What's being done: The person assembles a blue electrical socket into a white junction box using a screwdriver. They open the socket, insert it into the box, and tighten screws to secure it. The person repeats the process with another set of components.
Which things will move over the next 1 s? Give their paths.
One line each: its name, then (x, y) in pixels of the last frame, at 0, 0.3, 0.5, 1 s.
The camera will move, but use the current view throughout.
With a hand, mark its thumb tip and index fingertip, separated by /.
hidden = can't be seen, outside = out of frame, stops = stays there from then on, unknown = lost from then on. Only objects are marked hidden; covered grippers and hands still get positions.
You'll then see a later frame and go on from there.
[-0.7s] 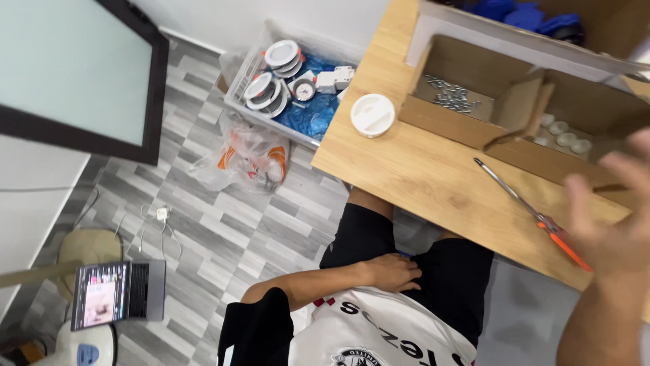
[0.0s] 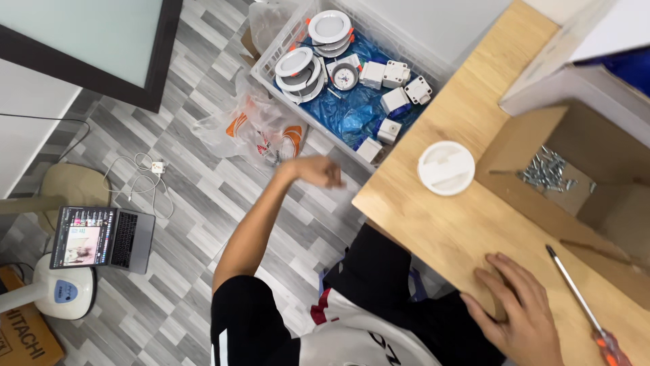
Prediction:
left hand: (345, 185)/(330, 189) (388, 111)/(379, 96) (411, 120)/(409, 94) (399, 114)/(400, 86)

